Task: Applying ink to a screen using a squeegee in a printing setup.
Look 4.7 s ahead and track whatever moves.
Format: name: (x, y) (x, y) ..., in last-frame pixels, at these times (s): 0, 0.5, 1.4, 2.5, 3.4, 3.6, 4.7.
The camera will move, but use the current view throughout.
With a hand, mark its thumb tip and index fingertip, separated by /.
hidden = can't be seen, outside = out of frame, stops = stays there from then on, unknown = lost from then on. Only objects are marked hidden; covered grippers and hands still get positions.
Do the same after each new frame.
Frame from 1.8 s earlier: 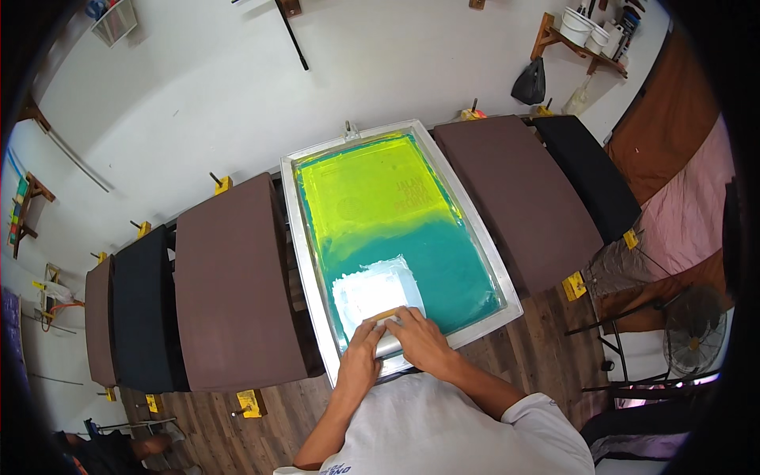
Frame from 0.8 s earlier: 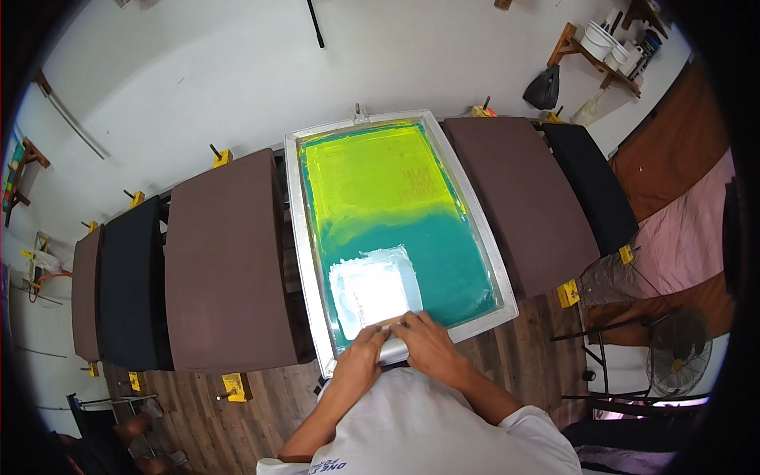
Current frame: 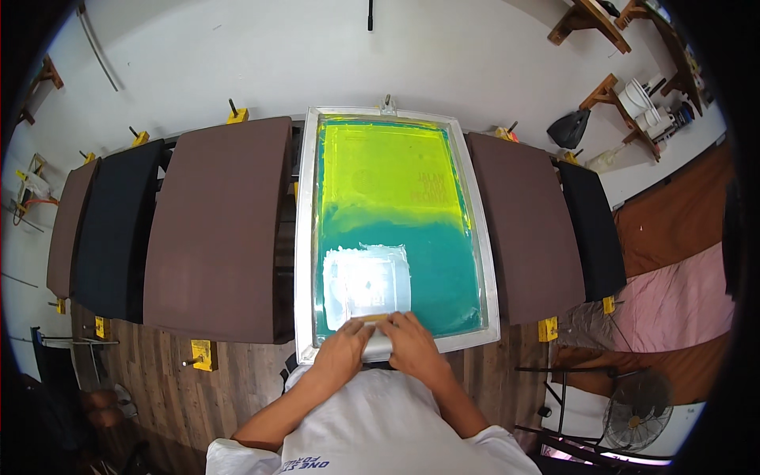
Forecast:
metal-handled squeegee with amber blade: (376, 335) (371, 293) (372, 298) (380, 329) (369, 334) (377, 335) (375, 332)
left hand: (355, 349)/(369, 327) (347, 304)/(363, 282) (349, 303)/(362, 290) (357, 339)/(369, 327) (348, 344)/(362, 324) (351, 350)/(365, 328) (360, 349)/(362, 323)
right hand: (395, 348)/(382, 327) (390, 304)/(374, 283) (389, 305)/(377, 286) (397, 336)/(381, 322) (386, 342)/(377, 321) (393, 356)/(397, 323) (409, 353)/(411, 361)

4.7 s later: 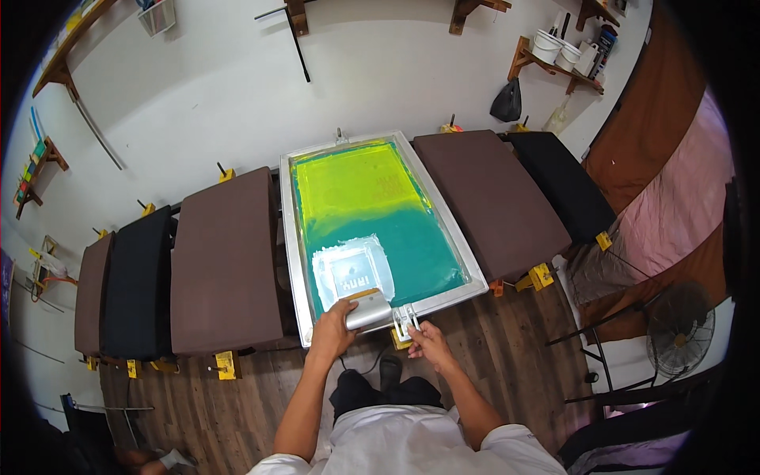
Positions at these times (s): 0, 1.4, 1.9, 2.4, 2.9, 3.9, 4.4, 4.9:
right hand: (408, 327)/(414, 336) (417, 328)/(422, 339) (409, 336)/(417, 346) (412, 339)/(419, 348) (416, 337)/(423, 346) (413, 336)/(423, 347) (417, 339)/(429, 346) (384, 311)/(374, 302)

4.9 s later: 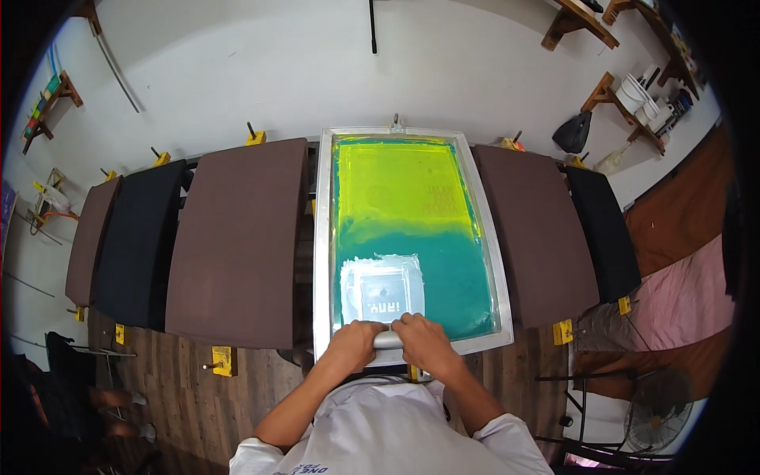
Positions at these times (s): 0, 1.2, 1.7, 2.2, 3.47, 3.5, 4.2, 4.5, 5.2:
metal-handled squeegee with amber blade: (388, 338) (379, 319) (362, 286) (381, 337) (387, 345) (384, 345) (384, 334) (382, 316) (375, 294)
left hand: (369, 345)/(383, 326) (368, 329)/(379, 310) (342, 294)/(362, 277) (364, 351)/(379, 328) (372, 342)/(387, 330) (373, 346)/(387, 335) (360, 356)/(377, 327) (358, 328)/(376, 303) (359, 302)/(373, 280)
right hand: (407, 344)/(398, 331) (402, 337)/(388, 314) (382, 290)/(374, 279) (405, 340)/(393, 330) (407, 354)/(399, 334) (405, 361)/(397, 339) (402, 346)/(392, 331) (405, 323)/(390, 306) (398, 296)/(386, 285)

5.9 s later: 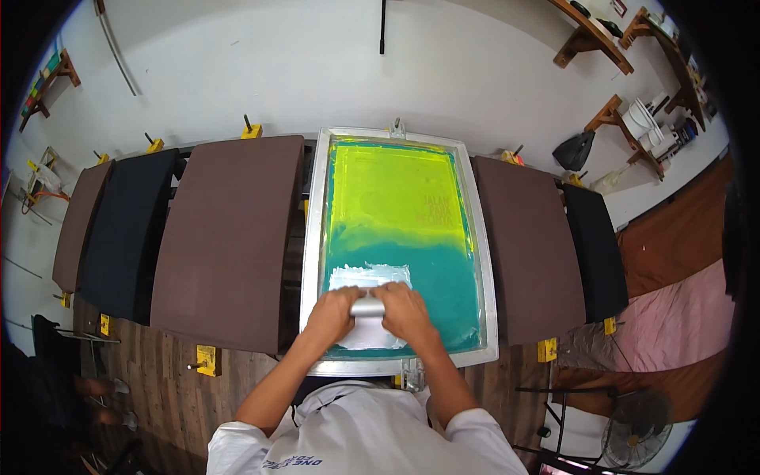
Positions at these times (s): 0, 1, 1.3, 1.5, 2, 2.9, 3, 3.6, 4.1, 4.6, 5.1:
metal-handled squeegee with amber blade: (368, 305) (367, 326) (366, 327) (366, 314) (364, 333) (363, 336) (364, 306) (370, 310) (372, 328) (373, 323) (373, 319)
left hand: (347, 313)/(363, 294) (342, 341)/(362, 313) (342, 346)/(362, 318) (341, 336)/(363, 307) (340, 351)/(361, 323) (345, 344)/(364, 325) (347, 314)/(365, 297) (346, 322)/(364, 304) (349, 341)/(364, 320) (351, 339)/(368, 317) (351, 331)/(367, 312)
right hand: (389, 310)/(375, 294) (386, 336)/(371, 313) (384, 338)/(372, 316) (379, 327)/(369, 309) (382, 344)/(368, 325) (386, 339)/(374, 327) (387, 312)/(376, 300) (388, 315)/(375, 302) (390, 341)/(377, 317) (393, 337)/(380, 315) (393, 335)/(380, 310)

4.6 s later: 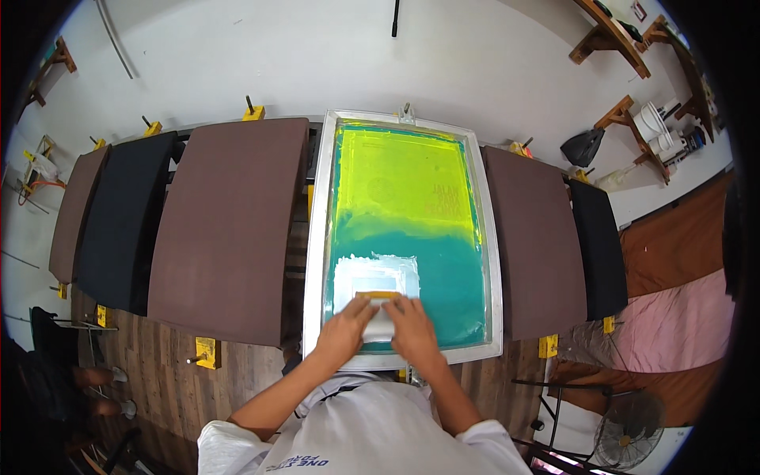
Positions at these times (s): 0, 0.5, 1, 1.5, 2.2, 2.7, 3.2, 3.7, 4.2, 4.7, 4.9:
metal-handled squeegee with amber blade: (379, 316) (379, 312) (381, 312) (382, 282) (378, 348) (369, 313) (383, 291) (381, 270) (382, 298) (380, 333) (378, 336)
left hand: (356, 332)/(374, 309) (357, 323)/(373, 305) (360, 329)/(376, 303) (362, 289)/(374, 279) (358, 356)/(376, 336) (351, 327)/(369, 303) (365, 298)/(376, 285) (361, 280)/(373, 269) (358, 310)/(372, 296) (361, 339)/(375, 324) (360, 352)/(373, 330)
right hand: (399, 331)/(386, 307) (399, 329)/(386, 303) (402, 329)/(390, 302) (402, 289)/(388, 275) (401, 352)/(390, 331) (389, 319)/(377, 302) (402, 298)/(389, 282) (401, 283)/(386, 269) (400, 311)/(387, 295) (395, 344)/(386, 320) (392, 353)/(386, 327)

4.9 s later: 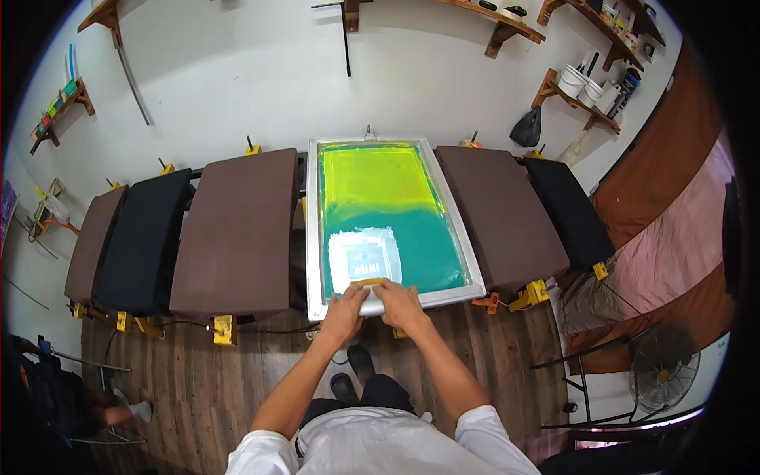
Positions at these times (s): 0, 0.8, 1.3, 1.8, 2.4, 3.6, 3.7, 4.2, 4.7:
metal-handled squeegee with amber blade: (372, 298) (371, 309) (371, 309) (371, 309) (369, 304) (313, 301) (281, 302) (200, 297) (199, 307)
aluminium-framed green and yellow printing screen: (386, 218) (386, 218) (383, 221) (382, 222) (383, 226) (346, 208) (321, 207) (246, 221) (244, 231)
left hand: (358, 315)/(365, 291) (302, 287)/(297, 285) (305, 281)/(308, 302) (306, 280)/(307, 298) (302, 271)/(303, 291) (245, 262)/(252, 287) (218, 262)/(230, 282) (160, 265)/(173, 284) (163, 277)/(175, 293)
right hand: (387, 313)/(377, 291) (469, 278)/(477, 276) (472, 266)/(473, 276) (473, 265)/(473, 277) (476, 256)/(475, 271) (461, 258)/(455, 274) (432, 262)/(429, 278) (323, 258)/(334, 277) (318, 270)/(328, 289)

